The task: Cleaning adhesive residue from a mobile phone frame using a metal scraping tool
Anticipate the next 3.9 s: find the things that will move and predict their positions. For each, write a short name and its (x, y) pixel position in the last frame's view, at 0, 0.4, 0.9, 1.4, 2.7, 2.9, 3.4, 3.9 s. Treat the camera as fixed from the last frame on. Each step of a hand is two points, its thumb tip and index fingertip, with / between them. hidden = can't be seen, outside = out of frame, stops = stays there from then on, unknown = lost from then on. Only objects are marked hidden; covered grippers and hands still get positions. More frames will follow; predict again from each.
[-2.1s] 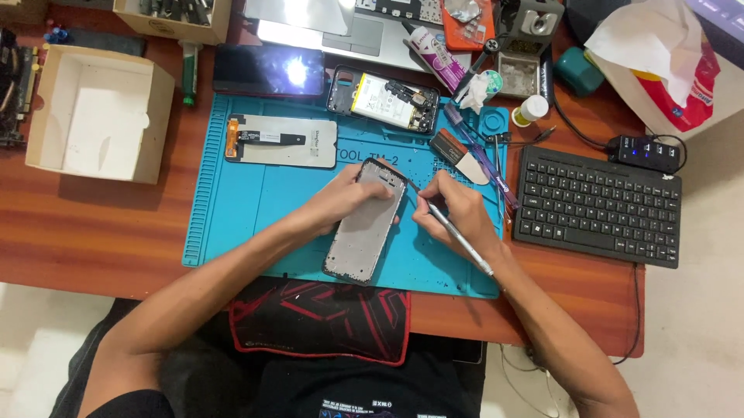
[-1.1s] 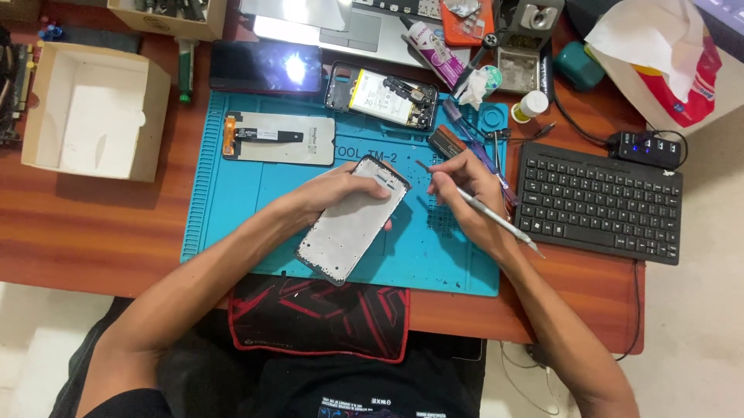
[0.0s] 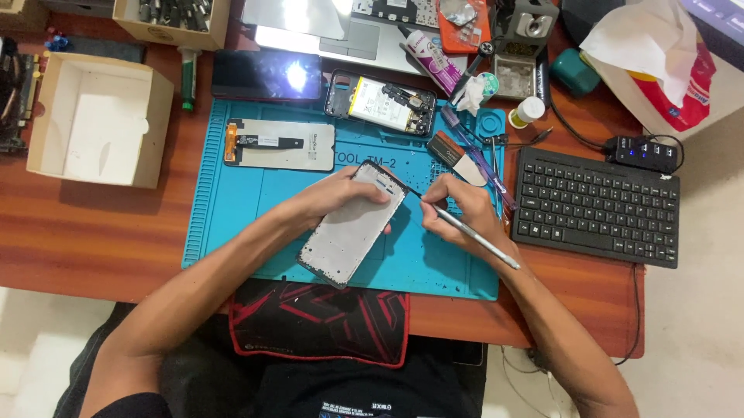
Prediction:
silver metal scraping tool: (468, 231) (459, 230) (459, 233) (457, 235) stops
right hand: (421, 200)/(427, 202) (414, 197)/(418, 198) (417, 202)/(418, 203) (416, 201)/(421, 205) (412, 203)/(415, 199) stops

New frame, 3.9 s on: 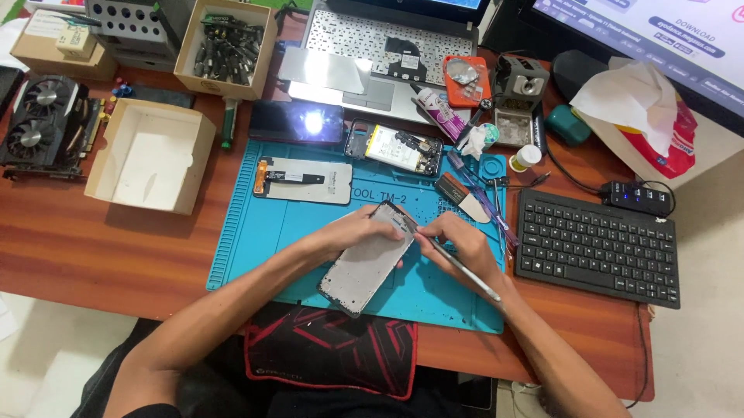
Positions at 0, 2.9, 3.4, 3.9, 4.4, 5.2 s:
silver metal scraping tool: (456, 262) (459, 263) (442, 269) (482, 224) (502, 235) (459, 261)
right hand: (419, 235)/(420, 232) (427, 228)/(415, 225) (393, 226)/(392, 231) (422, 184)/(428, 201) (469, 188)/(428, 185) (425, 234)/(425, 228)

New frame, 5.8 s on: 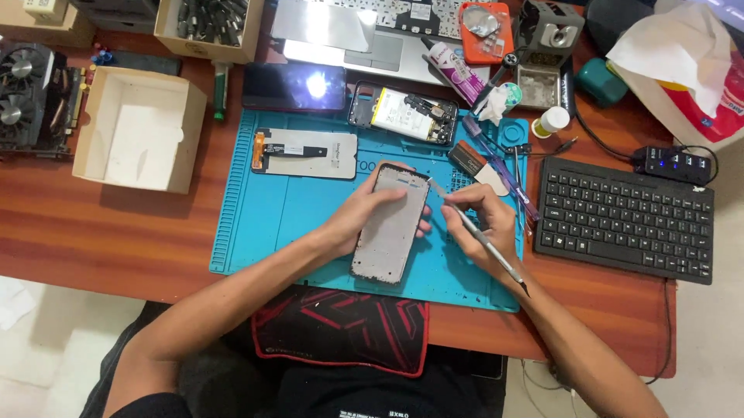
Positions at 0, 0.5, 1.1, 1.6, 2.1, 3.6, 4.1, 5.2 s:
grey phone frame with black rim: (391, 224) (386, 227) (384, 228) (386, 229) (381, 227) (383, 229) (383, 230) (374, 249)
left hand: (409, 193)/(419, 173) (406, 190)/(418, 184) (407, 192)/(413, 188) (409, 195)/(414, 190) (404, 190)/(410, 191) (404, 192)/(407, 193) (408, 192)/(409, 195) (431, 240)/(431, 232)
right hand: (446, 205)/(450, 198) (440, 206)/(442, 206) (436, 204)/(438, 203) (434, 204)/(436, 203) (443, 206)/(445, 197) (440, 203)/(440, 204) (440, 207)/(443, 208) (433, 217)/(434, 212)

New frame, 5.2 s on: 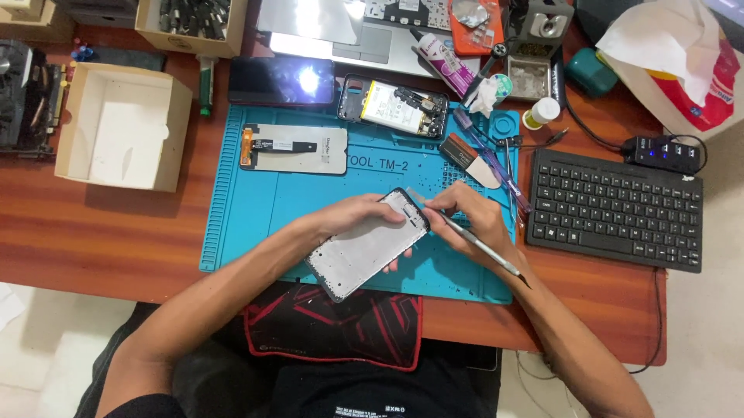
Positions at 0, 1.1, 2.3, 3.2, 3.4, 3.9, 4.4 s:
silver metal scraping tool: (471, 238) (467, 235) (478, 229) (473, 227) (475, 228) (480, 227) (483, 223)
left hand: (424, 235)/(425, 227) (409, 241)/(418, 239) (413, 250)/(416, 253) stops

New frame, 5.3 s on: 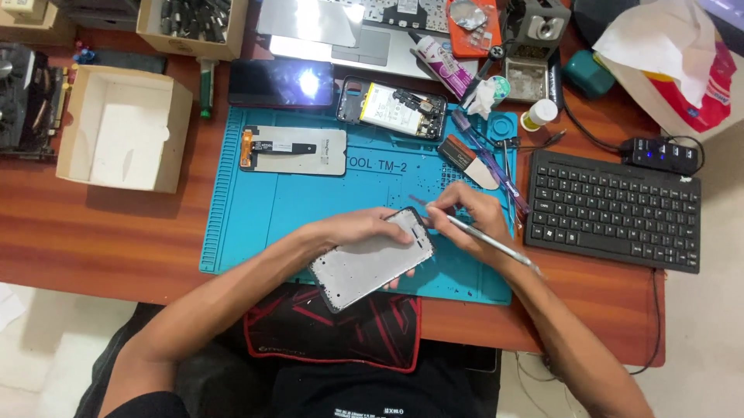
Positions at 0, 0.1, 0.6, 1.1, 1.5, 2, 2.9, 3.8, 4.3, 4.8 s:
grey phone frame with black rim: (372, 259) (369, 252) (367, 245) (369, 249) (370, 246) (369, 237) (362, 240) stops
silver metal scraping tool: (480, 236) (481, 235) (466, 242) (461, 244) (463, 242) (462, 241) (459, 238) (459, 237) (462, 249) (461, 243)
left hand: (419, 252)/(426, 254) (416, 243)/(426, 243) (419, 235)/(427, 233) (424, 237)/(427, 236) (413, 226)/(419, 226) (405, 211)/(416, 208) (416, 228)/(419, 227) (419, 230)/(418, 217) stops
right hand: (431, 210)/(436, 210) (436, 208)/(442, 207) (423, 213)/(428, 212) (416, 215)/(423, 212) (417, 213)/(420, 208) (424, 213)/(428, 209) (417, 212)/(421, 210) (418, 212)/(421, 211) (420, 215)/(425, 216) (418, 210)/(423, 210)

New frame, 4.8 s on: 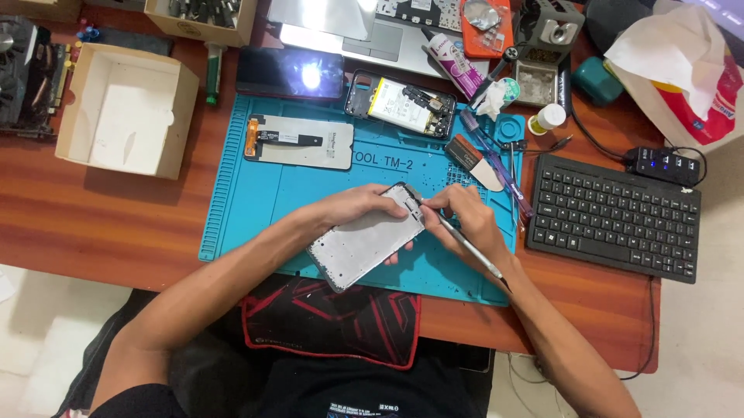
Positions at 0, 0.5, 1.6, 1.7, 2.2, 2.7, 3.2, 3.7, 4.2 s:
grey phone frame with black rim: (366, 237) (368, 235) (371, 236) (371, 237) (373, 238) (373, 241) (362, 251) (370, 252) (372, 255)
silver metal scraping tool: (465, 243) (464, 247) (459, 243) (459, 242) (460, 244) (463, 244) (482, 232) (480, 230) (467, 219)
left hand: (431, 230)/(427, 215) (431, 223)/(429, 214) (428, 229)/(430, 229) (427, 231)/(429, 232) (430, 223)/(430, 215) (427, 229)/(429, 233) (416, 249)/(404, 253) (426, 260)/(419, 261) (399, 250)/(419, 242)
right hand: (422, 208)/(428, 208) (421, 211)/(424, 212) (419, 208)/(424, 210) (418, 207)/(424, 208) (419, 209)/(424, 210) (421, 211)/(424, 213) (422, 223)/(420, 221) (440, 206)/(431, 207) (432, 217)/(444, 212)

